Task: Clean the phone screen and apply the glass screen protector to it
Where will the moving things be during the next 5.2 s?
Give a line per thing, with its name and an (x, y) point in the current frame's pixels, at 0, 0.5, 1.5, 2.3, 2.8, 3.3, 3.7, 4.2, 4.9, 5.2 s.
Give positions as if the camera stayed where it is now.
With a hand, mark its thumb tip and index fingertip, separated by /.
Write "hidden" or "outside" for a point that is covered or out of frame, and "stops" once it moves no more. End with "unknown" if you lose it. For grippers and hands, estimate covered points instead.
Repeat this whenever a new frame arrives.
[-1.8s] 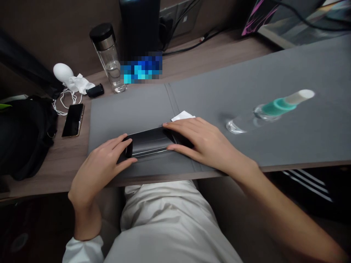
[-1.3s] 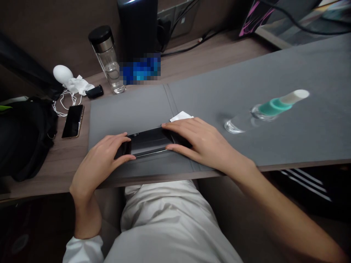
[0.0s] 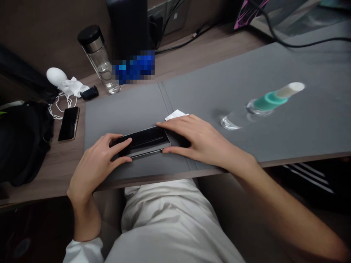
left hand: (129, 157)/(130, 140) (130, 156)/(131, 140) (129, 158)/(131, 140) (130, 158)/(130, 138) (127, 158)/(129, 132) (128, 159)/(127, 133) (128, 159)/(127, 136) (130, 159)/(128, 139) stops
right hand: (162, 150)/(156, 125) (163, 150)/(158, 136) (166, 148)/(161, 142) (170, 139)/(170, 145) (170, 139)/(170, 144) (170, 137)/(168, 142) (169, 138)/(167, 142) (163, 147)/(163, 135) (163, 149)/(164, 137) (163, 149)/(164, 138)

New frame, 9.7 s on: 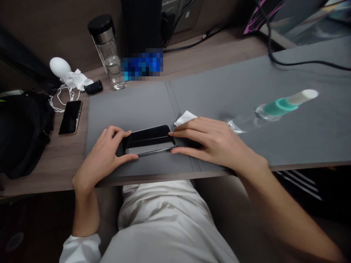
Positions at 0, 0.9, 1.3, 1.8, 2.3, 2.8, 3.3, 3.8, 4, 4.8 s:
folded white tissue: (185, 118) (178, 124) (173, 127) (160, 140) (156, 139) (156, 136) (154, 137) (151, 140) (150, 137) (156, 140)
right hand: (174, 150)/(170, 138) (192, 128)/(177, 123) (186, 129)/(172, 127) (170, 143)/(151, 136) (160, 150)/(150, 129) (164, 157)/(151, 137) (159, 160)/(150, 138) (158, 160)/(149, 144) (157, 156)/(148, 141) (159, 158)/(154, 143)

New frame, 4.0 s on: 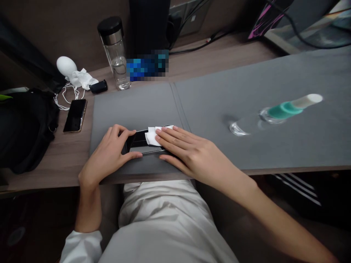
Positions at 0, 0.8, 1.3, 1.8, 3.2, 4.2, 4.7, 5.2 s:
folded white tissue: (155, 136) (161, 139) (160, 135) (168, 130) (159, 136) (154, 145) (146, 150) (143, 148)
right hand: (162, 155)/(153, 139) (164, 156)/(159, 141) (161, 155)/(158, 138) (167, 151)/(166, 133) (169, 147)/(156, 138) (165, 162)/(147, 146) (159, 167)/(141, 153) (151, 167)/(138, 152)

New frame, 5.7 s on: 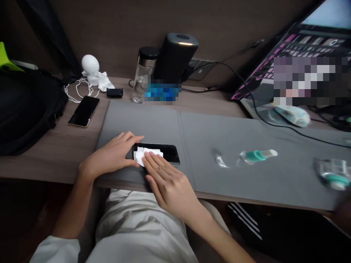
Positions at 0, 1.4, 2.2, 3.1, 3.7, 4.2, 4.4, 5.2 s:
folded white tissue: (145, 156) (181, 144) (209, 148) stops
left hand: (139, 163)/(145, 140) (143, 164)/(148, 142) (142, 160)/(151, 151) (136, 161)/(152, 152) (137, 158)/(151, 152) (138, 158)/(152, 151) (137, 159)/(151, 152) (138, 154)/(150, 149)
right hand: (149, 176)/(141, 159) (203, 160)/(184, 145) (171, 161)/(166, 146) (172, 161)/(168, 147) (172, 160)/(169, 147) (171, 161)/(167, 146) stops

